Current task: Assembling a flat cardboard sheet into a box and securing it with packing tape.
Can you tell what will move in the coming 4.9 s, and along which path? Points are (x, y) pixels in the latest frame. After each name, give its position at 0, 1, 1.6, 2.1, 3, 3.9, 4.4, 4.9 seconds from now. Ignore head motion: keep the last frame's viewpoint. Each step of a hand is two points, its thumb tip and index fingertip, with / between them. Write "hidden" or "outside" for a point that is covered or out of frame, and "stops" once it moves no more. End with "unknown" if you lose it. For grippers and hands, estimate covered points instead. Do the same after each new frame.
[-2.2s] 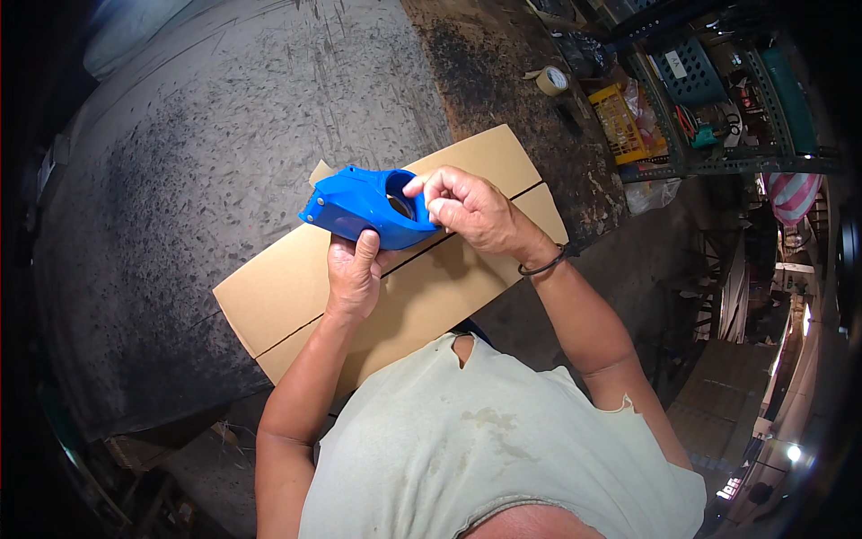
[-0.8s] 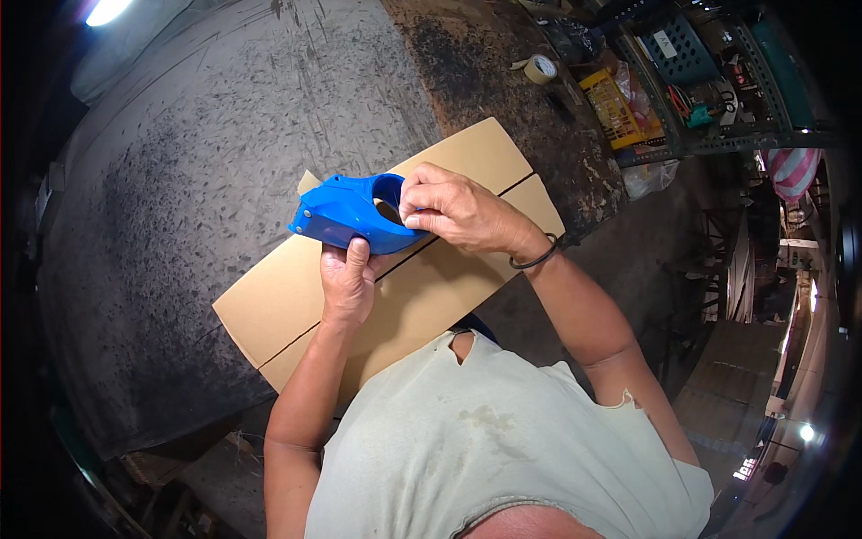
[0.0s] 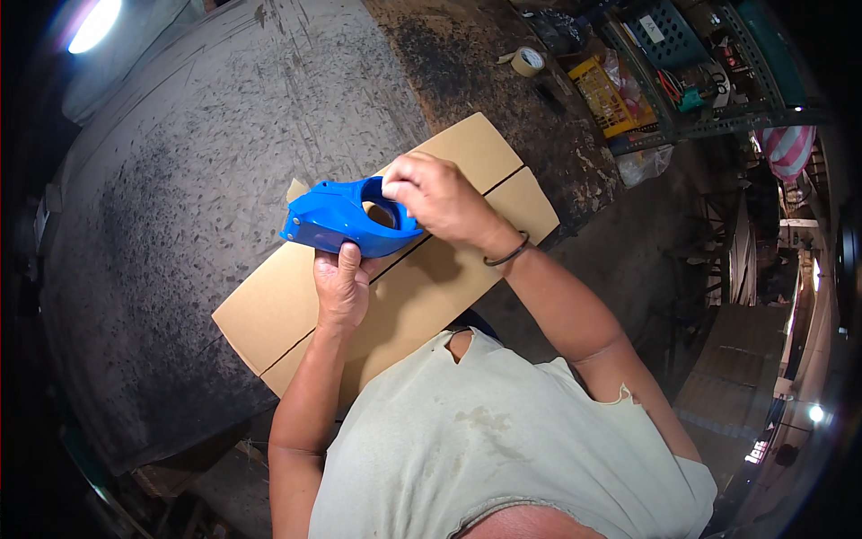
blue tape dispenser: (352, 216) (353, 218) (357, 221) (349, 220) (376, 213) (379, 244) (388, 245) (392, 253)
left hand: (348, 243)/(340, 214) (350, 246)/(341, 214) (355, 246)/(349, 216) (318, 238)/(343, 215) (368, 257)/(376, 229) (334, 177)/(365, 200) (342, 169)/(338, 182) (348, 189)/(343, 194)
right hand: (389, 184)/(394, 186) (396, 214)/(396, 212) (397, 229)/(399, 227) (624, 172)/(625, 174) (402, 257)/(408, 178) (405, 292)/(406, 213) (406, 282)/(415, 222) (405, 279)/(415, 225)

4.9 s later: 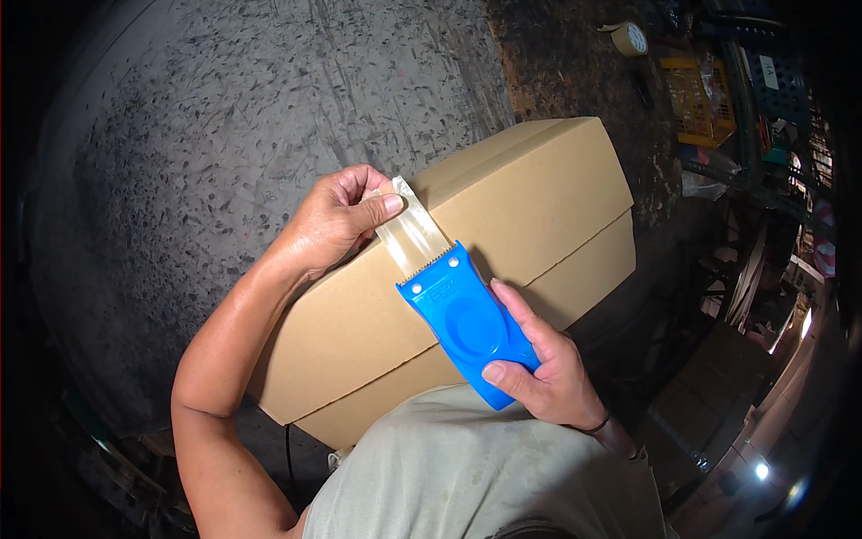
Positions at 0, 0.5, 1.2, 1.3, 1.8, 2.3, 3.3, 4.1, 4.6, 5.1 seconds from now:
blue tape dispenser: (467, 323) (469, 323) (469, 322) (469, 322) (471, 322) (467, 322) (464, 325) (475, 337) (478, 343) (478, 343)
brown cardboard box: (446, 278) (446, 278) (446, 278) (446, 278) (446, 278) (446, 278) (446, 278) (417, 236) (438, 258) (414, 263)
left hand: (405, 199)/(394, 200) (407, 210)/(402, 198) (396, 233)/(425, 196) (394, 222)/(425, 194) (338, 246)/(377, 220) (369, 232)/(412, 213) (335, 243)/(358, 245) (270, 377)/(227, 354) (261, 372)/(234, 355) (247, 380)/(252, 346)
right hand: (486, 373)/(500, 284) (485, 372)/(498, 284) (489, 375)/(497, 287) (490, 373)/(497, 285) (489, 371)/(500, 283) (485, 373)/(492, 283) (482, 375)/(489, 284) (459, 346)/(454, 253) (590, 152)/(588, 148) (586, 132)/(583, 131)

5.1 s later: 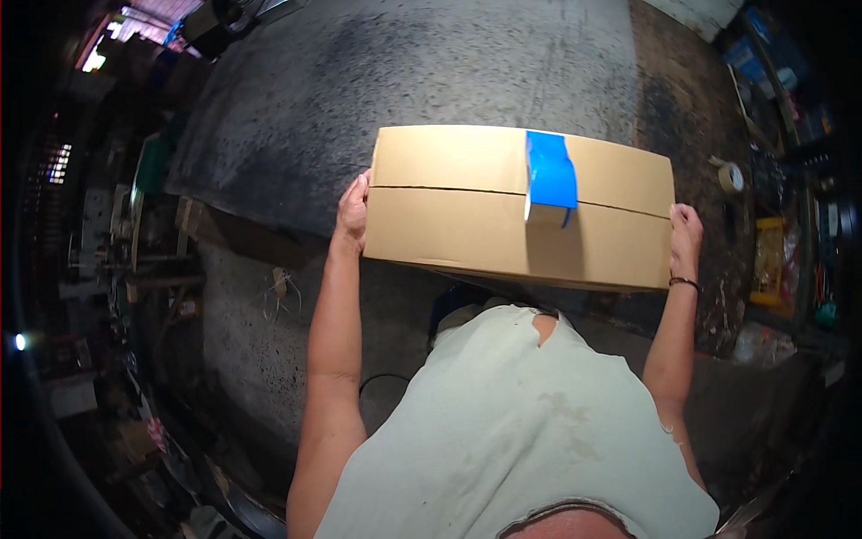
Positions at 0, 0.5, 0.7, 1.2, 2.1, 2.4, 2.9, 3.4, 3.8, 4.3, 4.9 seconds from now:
blue tape dispenser: (550, 177) (550, 177) (550, 177) (550, 177) (550, 177) (550, 177) (537, 171) (540, 190) (553, 199) (562, 197) (542, 281)
brown cardboard box: (520, 205) (528, 208) (537, 209) (530, 208) (527, 211) (532, 200) (541, 206) (533, 199) stops
left hand: (359, 174)/(381, 168) (364, 180)/(378, 180) (366, 173)/(375, 170) (441, 211)/(443, 173) (507, 287)/(497, 198) (495, 273)/(480, 182) (494, 263)/(483, 176) (493, 253)/(483, 173) (509, 259)/(498, 173) unknown
right hand: (670, 207)/(669, 207) (665, 205)/(660, 205) (676, 216)/(664, 221) (664, 208)/(664, 214) (637, 193)/(648, 181) (544, 145)/(557, 157) (524, 158)/(547, 147) (530, 186)/(548, 167) (551, 186)/(564, 169) (558, 183)/(567, 169) (529, 287)/(566, 252)

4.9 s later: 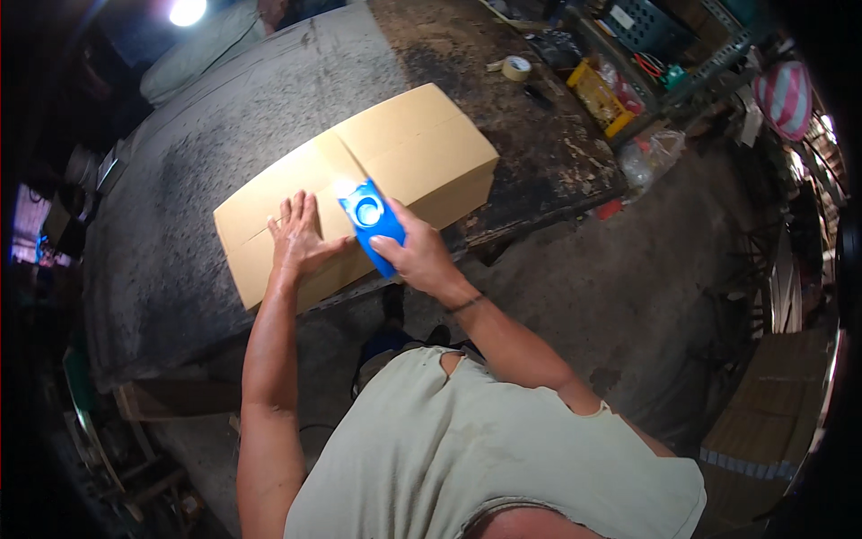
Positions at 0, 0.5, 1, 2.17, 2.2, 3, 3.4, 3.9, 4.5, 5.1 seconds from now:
blue tape dispenser: (374, 225) (396, 261) (403, 270) (410, 281) (409, 280) (442, 330) (420, 231) (415, 256) (433, 240) (430, 243)
left hand: (347, 243)/(307, 195) (350, 242)/(306, 193) (348, 242)/(307, 192) (345, 237)/(355, 196) (345, 238)/(357, 197) (380, 238)/(364, 179) (360, 215)/(372, 182) (359, 215)/(371, 183) unknown
right hand: (374, 242)/(388, 200) (400, 274)/(414, 232) (407, 284)/(420, 242) (410, 293)/(423, 255) (408, 290)/(420, 253) (437, 335)/(447, 329) (382, 233)/(446, 228) (381, 254)/(429, 242) (394, 222)/(433, 217) (386, 226)/(429, 225)

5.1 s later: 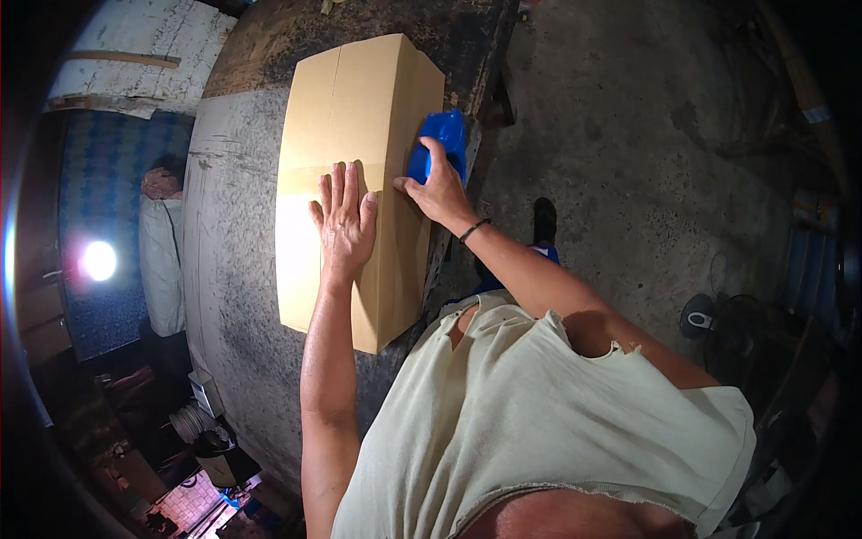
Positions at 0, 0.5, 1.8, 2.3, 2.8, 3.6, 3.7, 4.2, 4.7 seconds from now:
blue tape dispenser: (440, 150) (446, 153) (369, 89) (370, 86) (378, 84) (382, 6) (368, 24) (375, 52) (378, 52)
brown cardboard box: (357, 190) (357, 190) (357, 190) (357, 190) (357, 190) (378, 205) (380, 210) (368, 200) (378, 204)
right hand: (400, 181)/(427, 142) (420, 180)/(426, 149) (383, 129)/(356, 115) (384, 128)/(355, 114) (394, 124)/(367, 107) (384, 28)/(378, 28) (374, 47)/(369, 47) (381, 76)/(379, 75) (386, 83)/(384, 80)

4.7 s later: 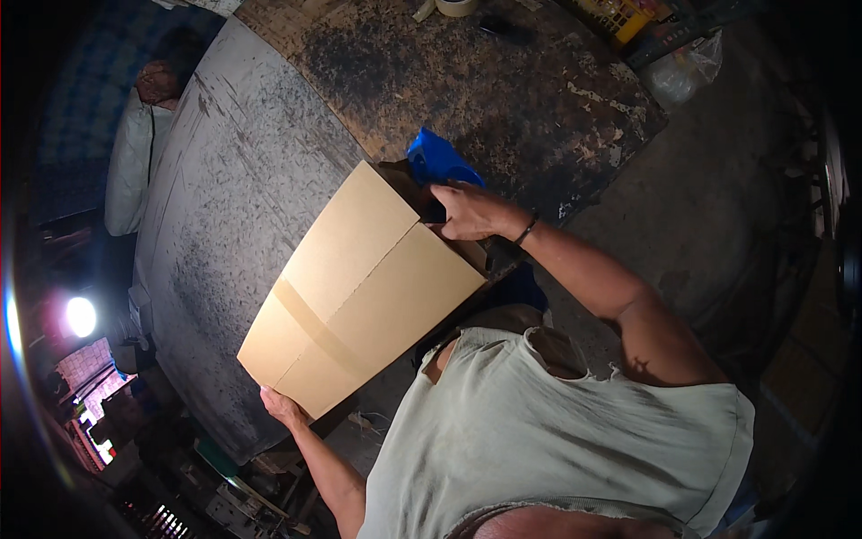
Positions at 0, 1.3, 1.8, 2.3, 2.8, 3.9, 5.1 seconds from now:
blue tape dispenser: (442, 162) (475, 127) (469, 126) (473, 119) (489, 125) (476, 119) (262, 403)
brown cardboard box: (360, 290) (348, 305) (347, 301) (344, 303) (348, 303) (330, 322) (250, 403)
left hand: (262, 386)/(269, 382) (276, 377)/(280, 357) (288, 380)/(286, 350) (286, 382)/(275, 361) (280, 381)/(272, 360) (277, 375)/(277, 354) (231, 394)/(242, 387)
right hand: (426, 227)/(428, 199) (456, 158)/(463, 149) (456, 152)/(473, 143) (460, 146)/(476, 131) (470, 154)/(478, 141) (460, 134)/(469, 113) (290, 417)/(238, 396)

